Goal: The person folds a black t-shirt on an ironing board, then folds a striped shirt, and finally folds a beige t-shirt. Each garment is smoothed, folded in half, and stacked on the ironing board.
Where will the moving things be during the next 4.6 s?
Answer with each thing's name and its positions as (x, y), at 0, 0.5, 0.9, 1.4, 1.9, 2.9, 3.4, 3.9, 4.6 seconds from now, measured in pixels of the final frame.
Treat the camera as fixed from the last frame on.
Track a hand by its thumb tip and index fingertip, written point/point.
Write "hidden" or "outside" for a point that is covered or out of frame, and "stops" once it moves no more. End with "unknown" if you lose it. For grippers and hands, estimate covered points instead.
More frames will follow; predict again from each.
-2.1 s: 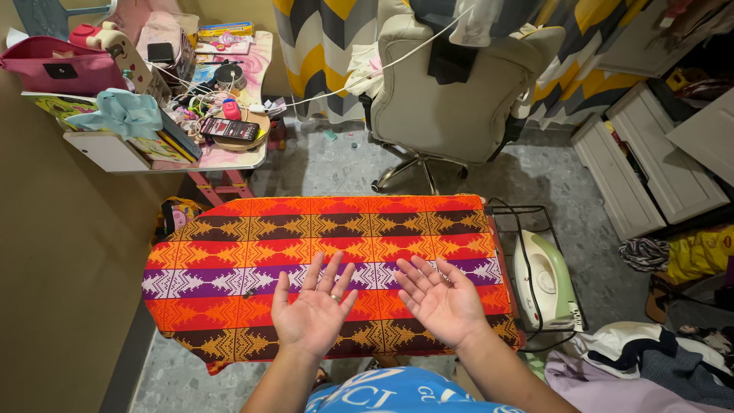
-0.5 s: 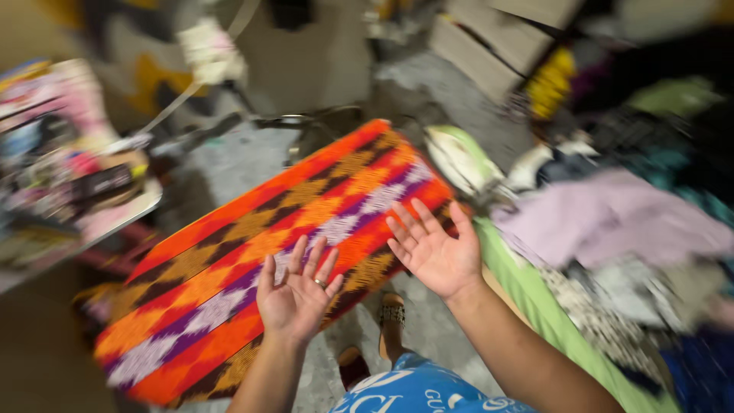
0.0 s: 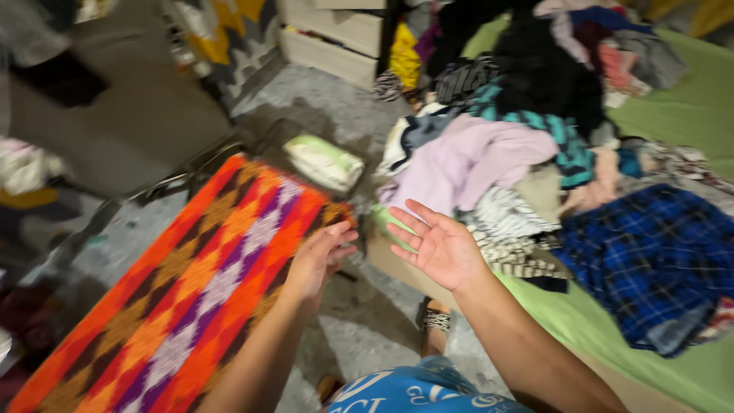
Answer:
black t-shirt with white print: (541, 75) (541, 75) (512, 78) (547, 42) (378, 150) (93, 361) (130, 347) (107, 337) (70, 341)
left hand: (332, 232)/(347, 226) (441, 145)/(437, 142) (450, 136)/(446, 137) (477, 130)/(432, 102) (315, 112)/(349, 96) outside (25, 342)/(50, 330) outside (71, 331)/(22, 321)
right hand: (430, 210)/(406, 200) (505, 124)/(502, 114) (500, 109)/(505, 109) (503, 88)/(494, 78) (399, 164)/(390, 144) (119, 218)/(117, 223) (111, 341)/(96, 342) (168, 246)/(133, 233) outside

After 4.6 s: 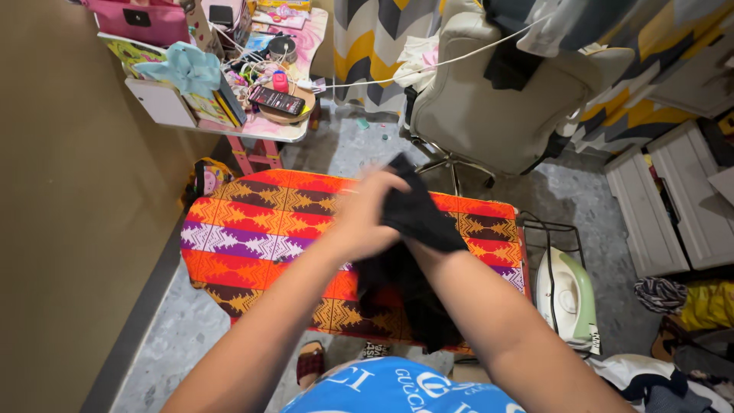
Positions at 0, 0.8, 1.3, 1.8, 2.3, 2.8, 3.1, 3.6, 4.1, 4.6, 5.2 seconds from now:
black t-shirt with white print: (411, 247) (349, 224) (372, 234) (373, 232) (381, 218) (372, 212) (372, 225) (336, 245) (337, 249) (332, 245) (364, 243)
left hand: (398, 224)/(397, 190) (411, 200)/(420, 189) (347, 247)/(337, 215) (382, 207)/(384, 201) (327, 225)/(320, 203) (324, 198)/(315, 176) (306, 173)/(300, 168) (313, 261)/(311, 261) (328, 260)/(331, 251) (321, 262)/(318, 252) (371, 247)/(381, 219)
right hand: (370, 175)/(354, 171) (357, 194)/(344, 187) (380, 199)/(370, 190) (364, 207)/(357, 200) (385, 173)/(376, 163) (407, 177)/(399, 170) (447, 170)/(440, 169) (377, 250)/(381, 216) (372, 247)/(374, 234) (358, 220)/(361, 215) (421, 161)/(414, 156)

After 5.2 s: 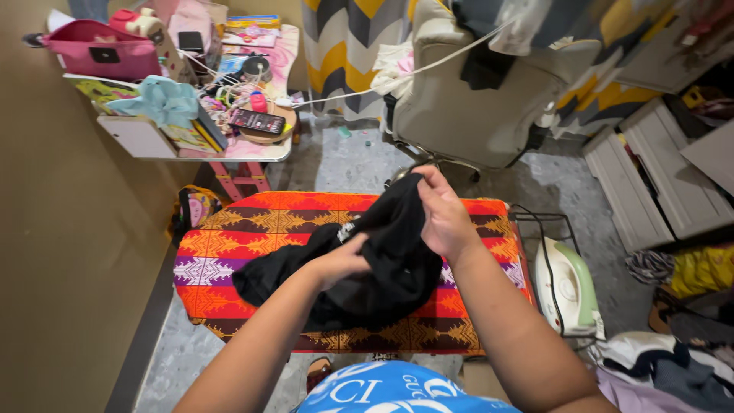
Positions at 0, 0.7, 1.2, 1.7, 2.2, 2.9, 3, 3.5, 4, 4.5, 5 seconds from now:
black t-shirt with white print: (373, 264) (374, 242) (369, 274) (354, 243) (357, 255) (385, 227) (393, 226) (358, 245) (382, 240) (356, 253) (352, 243)
left hand: (379, 266)/(385, 234) (331, 211)/(344, 171) (401, 238)/(408, 212) (275, 173)/(311, 168) (307, 181)/(326, 188) (357, 211)/(344, 206) (361, 230)/(355, 230) (331, 160)/(344, 157) (374, 197)/(392, 160) (318, 216)/(288, 162) (327, 189)/(312, 155)
right hand: (422, 178)/(414, 173) (443, 185)/(453, 169) (356, 238)/(345, 228) (390, 183)/(370, 191) (436, 176)/(453, 143) (444, 134)/(436, 129) (461, 121)/(457, 115) (367, 207)/(361, 202) (379, 219)/(354, 214) (529, 180)/(533, 183) (372, 255)/(368, 244)

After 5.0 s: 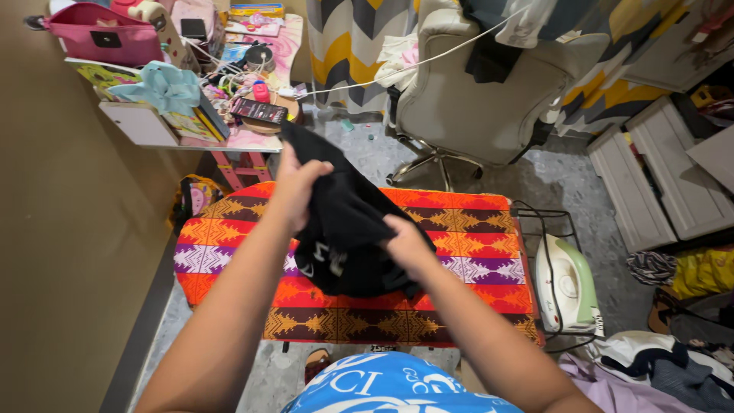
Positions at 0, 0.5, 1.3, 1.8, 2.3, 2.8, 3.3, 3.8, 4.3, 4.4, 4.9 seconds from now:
black t-shirt with white print: (350, 224) (340, 215) (332, 231) (332, 224) (335, 262) (337, 261) (333, 262) (335, 253) (328, 150) (332, 177) (353, 237)
left hand: (326, 169)/(312, 134) (250, 153)/(248, 160) (250, 159)/(262, 173) (196, 159)/(199, 175) (246, 231)/(244, 228) (225, 243)/(215, 238) (224, 257)/(217, 253) (207, 253)/(200, 237) (157, 142)/(137, 129) (193, 174)/(183, 161) (257, 259)/(241, 274)
right hand: (370, 237)/(366, 226) (432, 167)/(424, 155) (379, 228)/(383, 217) (432, 173)/(426, 171) (373, 287)/(392, 289) (453, 216)/(456, 210) (428, 227)/(433, 233) (442, 169)/(441, 171) (568, 119)/(551, 108) (512, 151)/(512, 149) (435, 259)/(446, 259)

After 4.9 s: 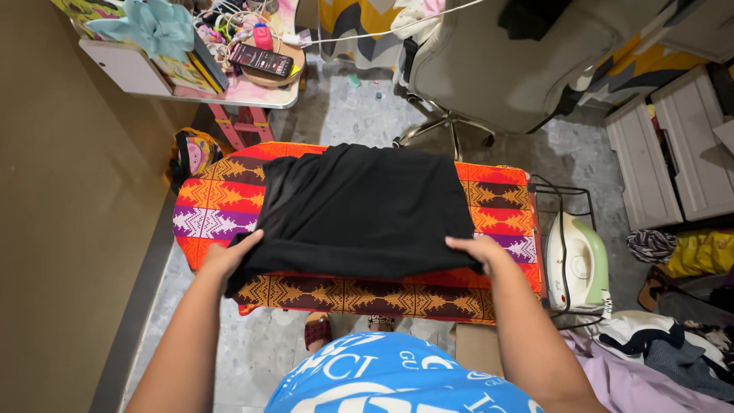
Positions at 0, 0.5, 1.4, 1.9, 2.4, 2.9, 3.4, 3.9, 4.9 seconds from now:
black t-shirt with white print: (361, 216) (375, 70) (338, 212) (291, 217) (236, 252) (215, 248) (88, 288) (39, 382) outside
left hand: (259, 236)/(242, 250) (227, 63)/(239, 56) (288, 235)/(269, 197) (315, 199)/(325, 197) (194, 219)/(181, 205) (34, 251)/(44, 237) outside outside outside
right hand: (446, 242)/(456, 240) (563, 61)/(530, 48) (423, 215)/(432, 196) (342, 204)/(331, 180) (215, 194)/(219, 190) (224, 196)/(208, 179) (204, 119)/(189, 127) (52, 175)/(45, 176) (5, 242)/outside

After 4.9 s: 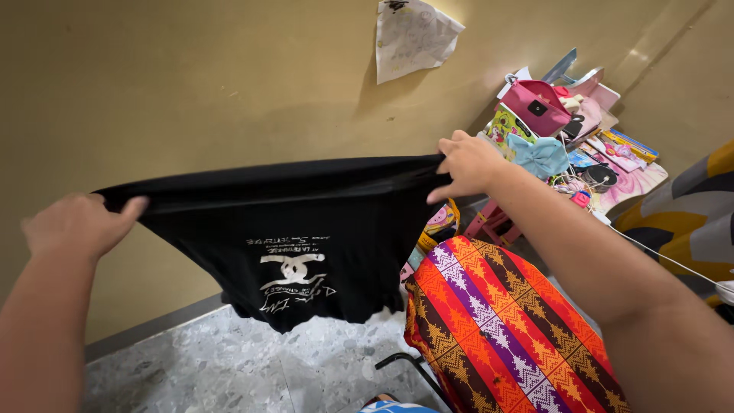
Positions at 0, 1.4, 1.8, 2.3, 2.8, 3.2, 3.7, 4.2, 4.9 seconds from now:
black t-shirt with white print: (298, 235) (292, 225) (306, 213) (314, 190) (319, 198) (310, 202) (308, 219) (315, 221) (310, 236)
left hand: (138, 205)/(100, 214) (104, 190)/(101, 186) (106, 193)/(102, 183) (131, 174)/(126, 151) (152, 158)/(136, 149) (92, 172)/(103, 161) (101, 183)/(121, 180) (159, 225)/(114, 214) (197, 232)/(178, 201)
right hand: (432, 199)/(445, 176) (446, 148)/(447, 137) (474, 127)/(472, 118) (470, 105)/(464, 106) (461, 120)/(482, 124) (474, 119)/(481, 116) (468, 138)/(457, 142) (449, 157)/(457, 144) (412, 173)/(414, 160)

